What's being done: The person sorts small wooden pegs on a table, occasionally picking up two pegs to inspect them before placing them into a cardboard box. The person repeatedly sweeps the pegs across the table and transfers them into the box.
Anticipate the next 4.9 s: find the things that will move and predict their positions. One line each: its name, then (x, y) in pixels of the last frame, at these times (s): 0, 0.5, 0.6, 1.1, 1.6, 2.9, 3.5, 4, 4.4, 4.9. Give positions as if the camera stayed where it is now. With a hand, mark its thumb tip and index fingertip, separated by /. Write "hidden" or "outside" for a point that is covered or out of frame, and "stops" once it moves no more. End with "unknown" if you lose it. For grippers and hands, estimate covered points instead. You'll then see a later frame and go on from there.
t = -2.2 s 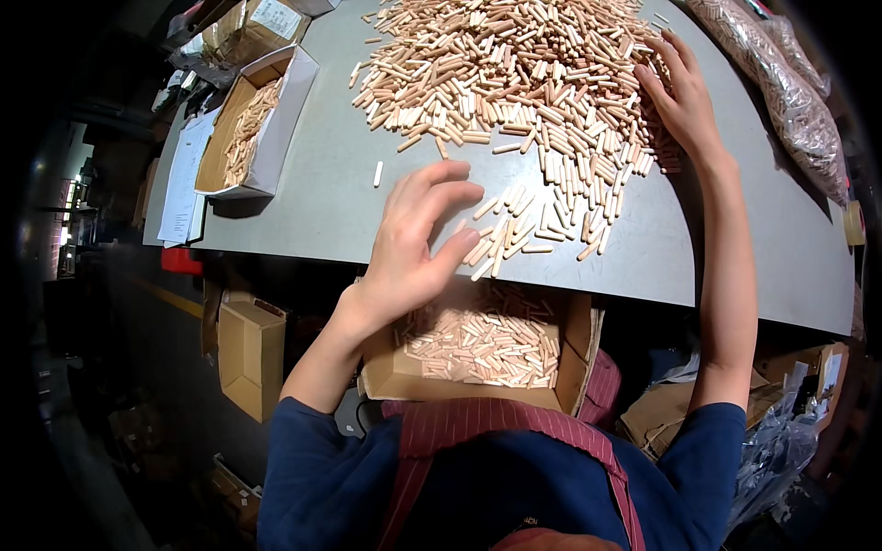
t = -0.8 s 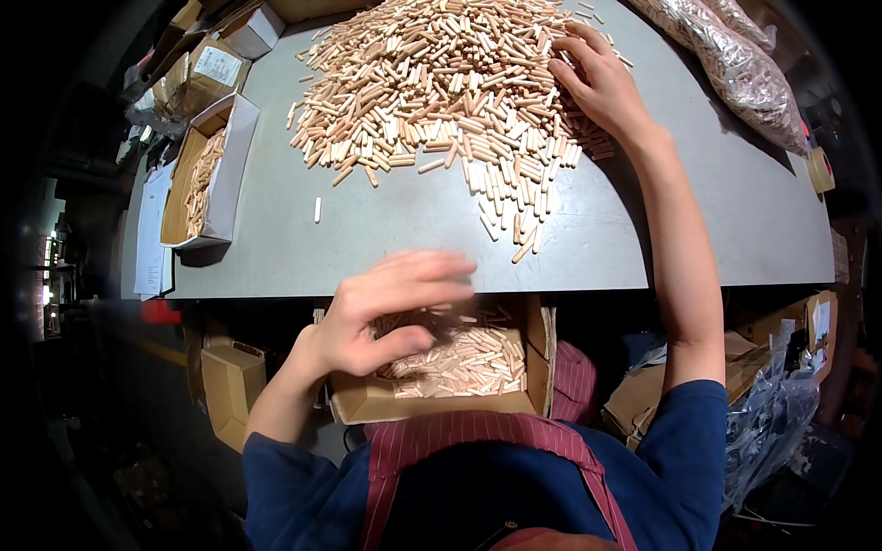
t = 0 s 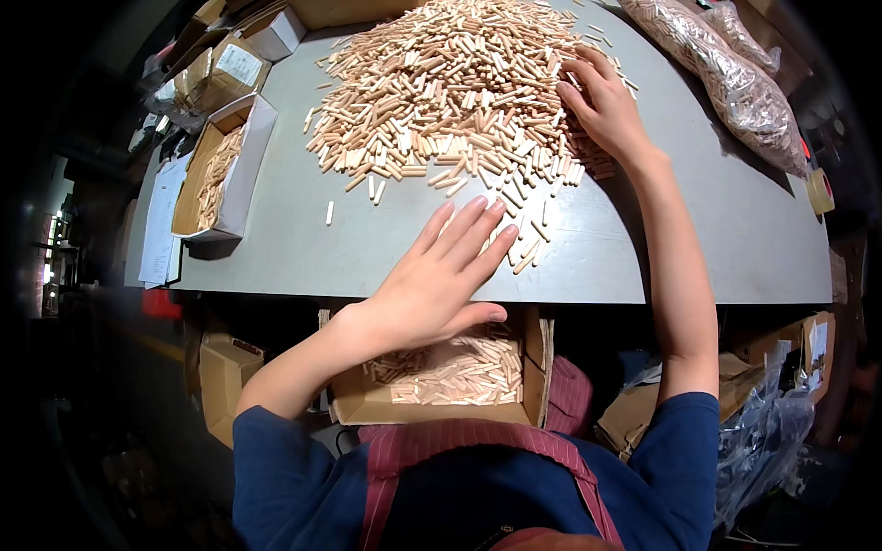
left hand: (496, 314)/(510, 225) (455, 358)/(469, 264) (454, 364)/(468, 278) (470, 239)/(488, 211) (325, 241)/(320, 203) (537, 309)/(560, 220) (426, 374)/(454, 333) (410, 195)/(426, 195) (440, 168)/(449, 167) (450, 187)/(454, 178)
right hand: (560, 83)/(564, 68) (561, 83)/(566, 66) (564, 83)/(568, 67) (559, 85)/(563, 62) (559, 76)/(562, 54) (563, 79)/(568, 54) (557, 161)/(534, 144) (523, 182)/(515, 177) (486, 168)/(478, 154) (478, 171)/(469, 160)

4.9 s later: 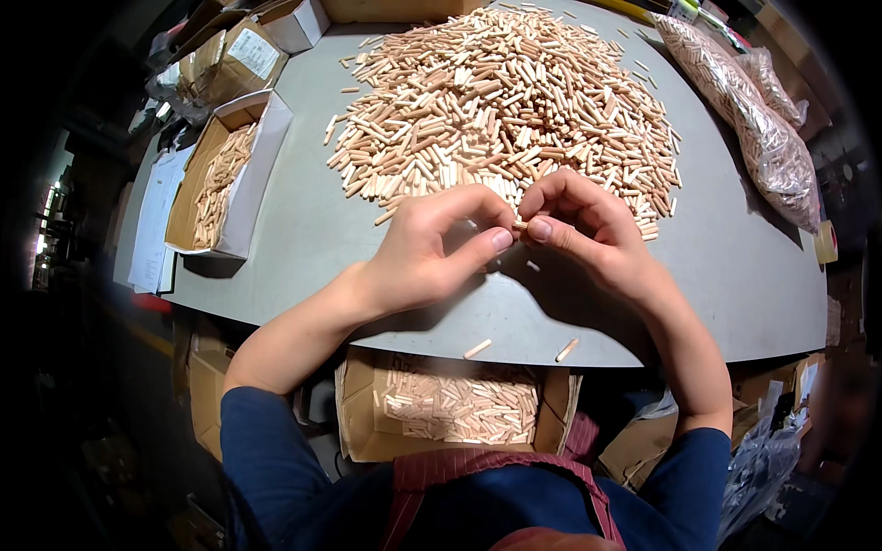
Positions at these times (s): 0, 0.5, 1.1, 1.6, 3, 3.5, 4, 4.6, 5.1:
small wooden peg: (520, 226) (518, 232) (507, 249) (508, 242) (493, 268) hidden hidden hidden hidden
left hand: (500, 239)/(504, 227) (502, 237)/(500, 230) (494, 254)/(479, 247) (492, 240)/(497, 248) (451, 159)/(468, 126) (457, 167)/(472, 134) (462, 171)/(475, 132) (433, 140)/(453, 123) (458, 160)/(482, 129)
right hand: (535, 228)/(524, 211) (525, 245)/(522, 227) (506, 265)/(513, 253) (517, 246)/(512, 240) (568, 182)/(548, 155) (489, 302)/(474, 224) (479, 337)/(455, 240) (486, 319)/(471, 228) (578, 149)/(576, 108)

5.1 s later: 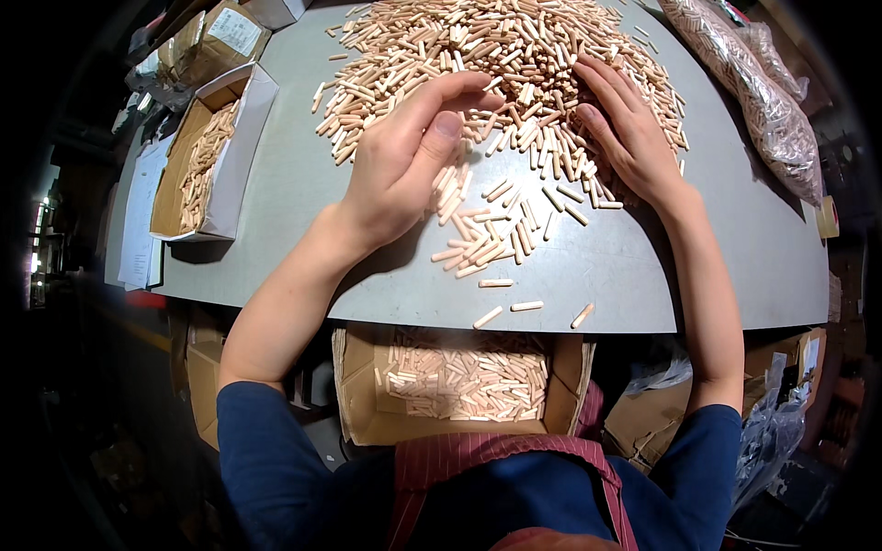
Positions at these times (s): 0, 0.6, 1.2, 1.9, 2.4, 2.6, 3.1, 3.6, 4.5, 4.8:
left hand: (458, 114)/(482, 83) (485, 164)/(522, 127) (508, 231)/(543, 162) (532, 339)/(570, 226) (507, 383)/(555, 279) (487, 376)/(521, 253) (328, 270)/(390, 218) (479, 302)/(511, 232) (547, 370)/(590, 346) (492, 307)/(517, 268)

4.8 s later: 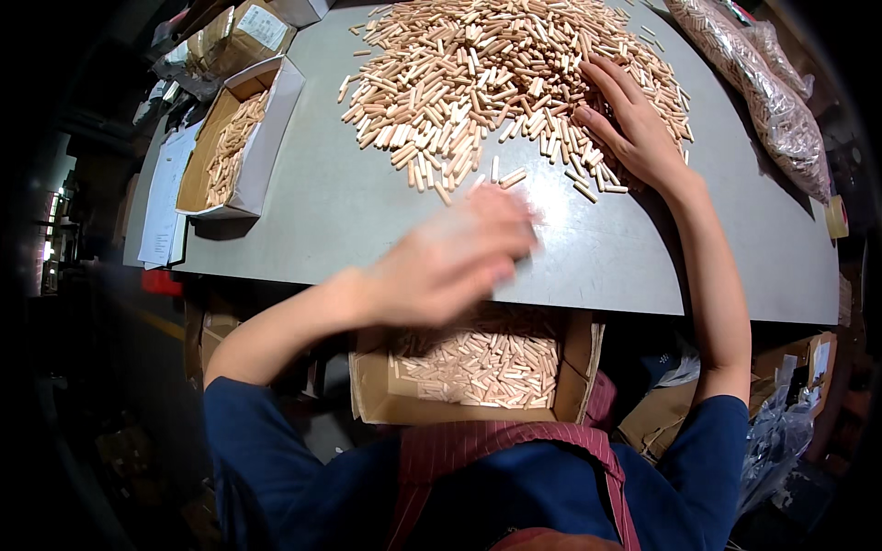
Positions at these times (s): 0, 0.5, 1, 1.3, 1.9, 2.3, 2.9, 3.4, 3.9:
left hand: (504, 280)/(528, 245) (511, 254)/(521, 172) (481, 283)/(477, 185) (500, 300)/(503, 195) (493, 319)/(526, 253) (471, 328)/(489, 255) (433, 305)/(393, 203) (463, 336)/(467, 246) (467, 345)/(482, 304)

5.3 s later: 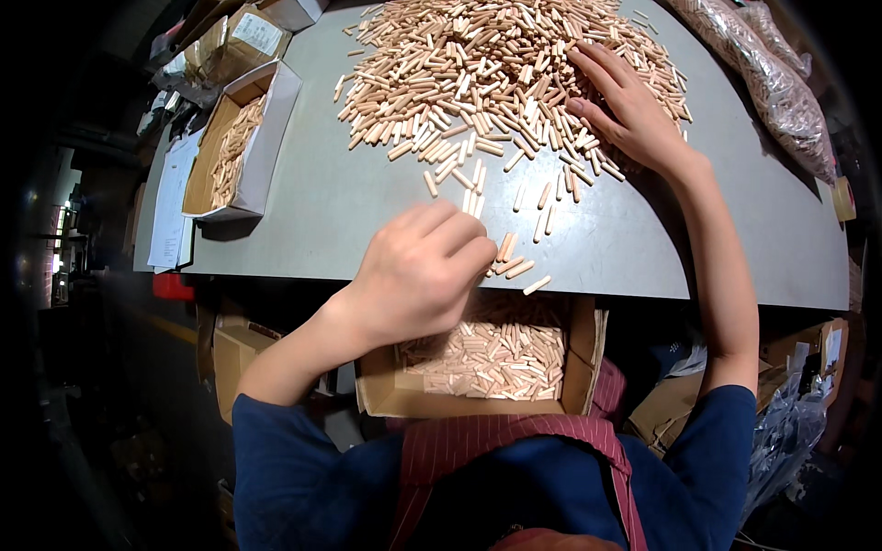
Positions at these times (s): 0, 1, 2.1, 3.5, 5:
left hand: (469, 265)/(481, 257) (423, 204)/(433, 143) (423, 204)/(450, 163) (463, 200)/(454, 192) (543, 277)/(583, 214)

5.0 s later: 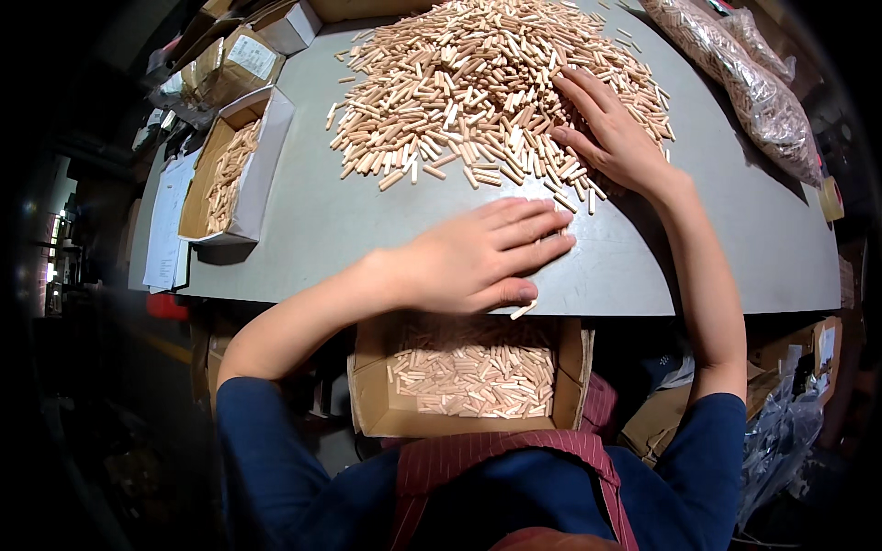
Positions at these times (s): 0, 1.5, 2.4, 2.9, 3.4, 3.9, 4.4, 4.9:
left hand: (530, 300)/(568, 237) (485, 227)/(489, 150) (481, 329)/(487, 228) (469, 188)/(477, 179) (408, 154)/(415, 143) (272, 188)/(267, 162) (448, 285)/(447, 198) (421, 254)/(421, 248)

